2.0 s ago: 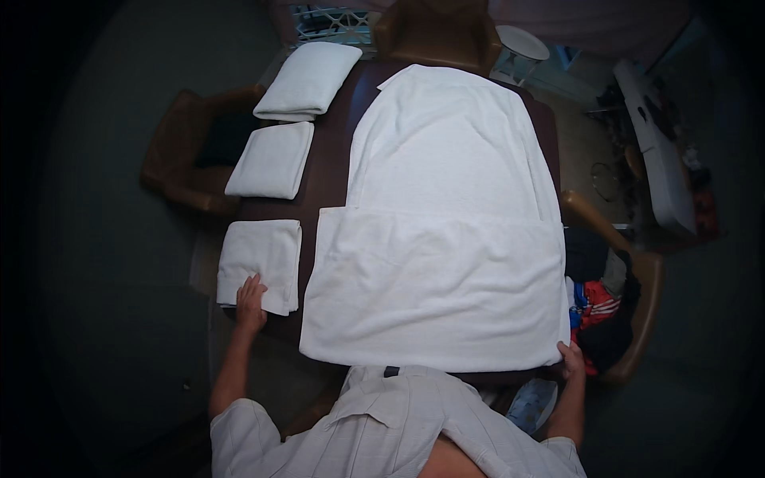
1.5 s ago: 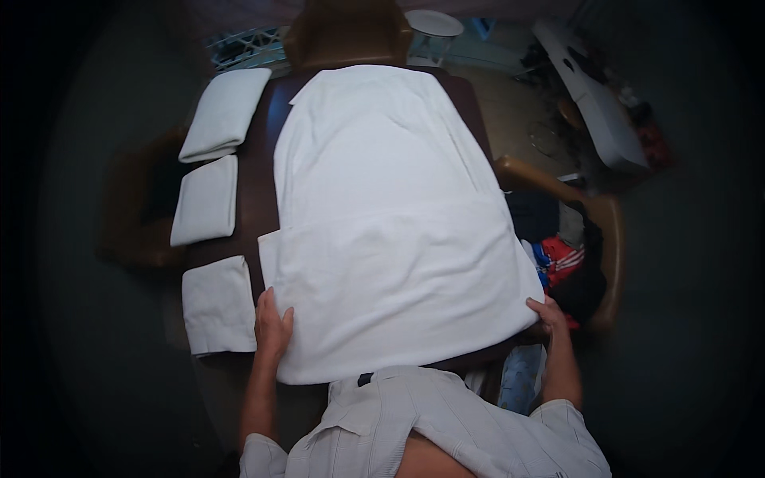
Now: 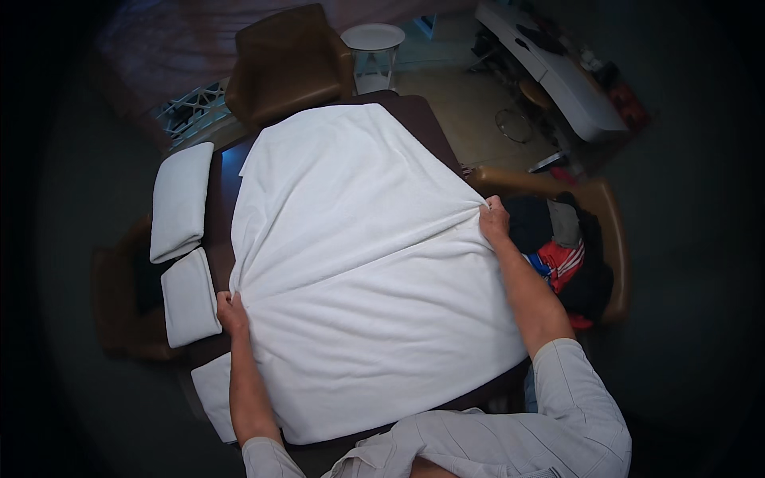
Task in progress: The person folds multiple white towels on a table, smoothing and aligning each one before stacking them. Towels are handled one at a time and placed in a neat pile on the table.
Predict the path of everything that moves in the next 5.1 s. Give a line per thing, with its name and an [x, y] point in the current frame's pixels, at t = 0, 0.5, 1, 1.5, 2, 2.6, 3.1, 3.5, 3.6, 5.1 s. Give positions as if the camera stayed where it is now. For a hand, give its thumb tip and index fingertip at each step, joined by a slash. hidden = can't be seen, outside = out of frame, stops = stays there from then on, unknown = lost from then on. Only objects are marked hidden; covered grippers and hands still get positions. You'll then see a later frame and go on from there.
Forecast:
large white towel: [365, 263] [368, 254] [373, 261] [359, 265] [349, 272] [361, 253] [359, 250] [367, 247] [366, 246] [370, 268]
small folded white towel: [215, 392] [215, 392] [215, 392] [215, 392] [215, 392] [238, 392] [216, 391] [132, 307] [132, 291] [183, 279]
left hand: [236, 293]/[230, 297] [219, 283]/[214, 285] [283, 332]/[269, 319] [314, 389]/[296, 378] [301, 421]/[284, 411] [243, 411]/[246, 411] [195, 407]/[196, 392] [109, 318]/[115, 301] [113, 306]/[120, 289] [288, 411]/[278, 407]
right hand: [481, 205]/[486, 204] [498, 186]/[503, 184] [497, 247]/[497, 246] [511, 254]/[515, 252] [522, 326]/[528, 321] [524, 325]/[529, 315] [524, 327]/[529, 317] [529, 328]/[533, 321] [529, 329]/[533, 322] [522, 330]/[526, 324]

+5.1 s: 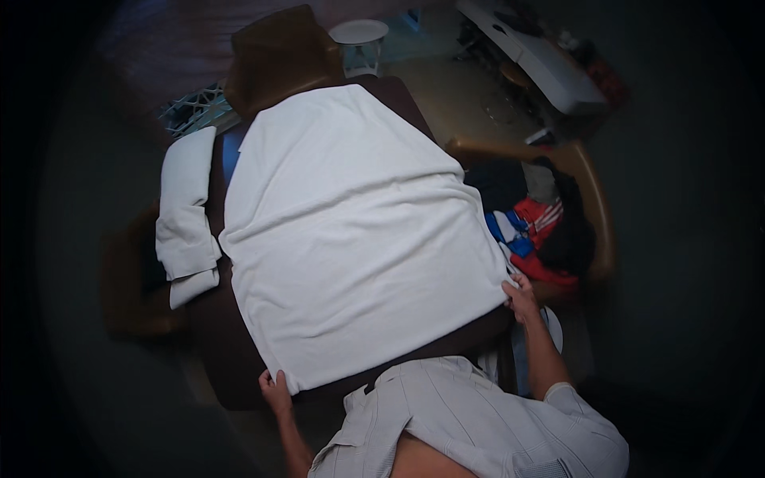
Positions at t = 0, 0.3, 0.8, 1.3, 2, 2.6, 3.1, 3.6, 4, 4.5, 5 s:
large white towel: [353, 223] [361, 228] [358, 240] [362, 245] [353, 242] [351, 233] [352, 234] [353, 236] [349, 232] [347, 236] [355, 241]
left hand: [278, 370]/[270, 367] [276, 372]/[279, 374] [264, 389]/[269, 384] [281, 402]/[282, 400] [251, 325]/[247, 321] [254, 287]/[250, 285] [246, 293]/[230, 292] [240, 294]/[238, 299] [244, 276]/[242, 287] [227, 280]/[226, 285] [251, 326]/[254, 329]
right hand: [503, 282]/[507, 277] [509, 281]/[512, 279] [518, 281]/[519, 283] [514, 314]/[519, 314] [473, 213]/[484, 208] [479, 205]/[486, 205] [463, 200]/[470, 198] [470, 191]/[476, 186] [471, 192]/[474, 186] [472, 189]/[477, 183] [483, 229]/[482, 230]

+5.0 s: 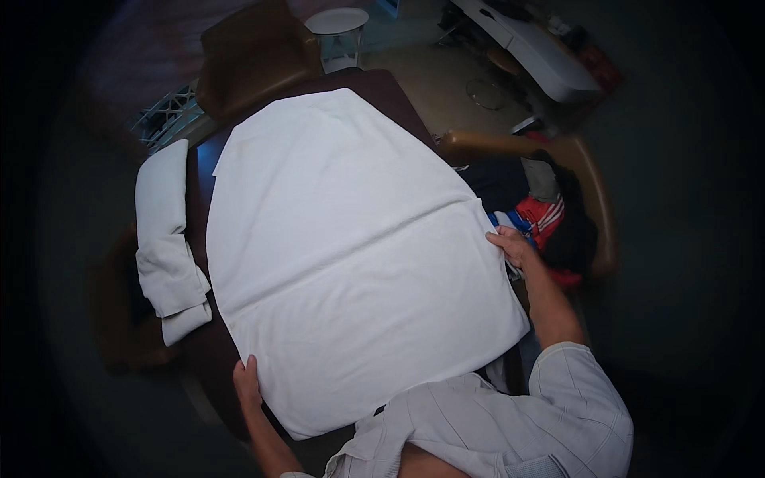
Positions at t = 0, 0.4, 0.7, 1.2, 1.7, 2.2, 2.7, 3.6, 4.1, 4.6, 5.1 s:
large white towel: [351, 257] [357, 266] [360, 269] [363, 270] [361, 272] [357, 277] [357, 276] [354, 274] [344, 267] [355, 269] [354, 266]
left hand: [251, 356]/[254, 356] [257, 380]/[259, 378] [269, 390]/[268, 386] [287, 425]/[289, 421] [277, 422]/[280, 418] [268, 426]/[269, 421] stops
right hand: [486, 234]/[484, 234] [497, 245]/[497, 244] [495, 269]/[495, 258] [520, 309]/[519, 304] [519, 314]/[514, 315] [509, 339]/[510, 330] [516, 327]/[511, 319] [513, 335]/[512, 328] [493, 270]/[491, 266] [478, 229]/[483, 228] [470, 232]/[476, 226]

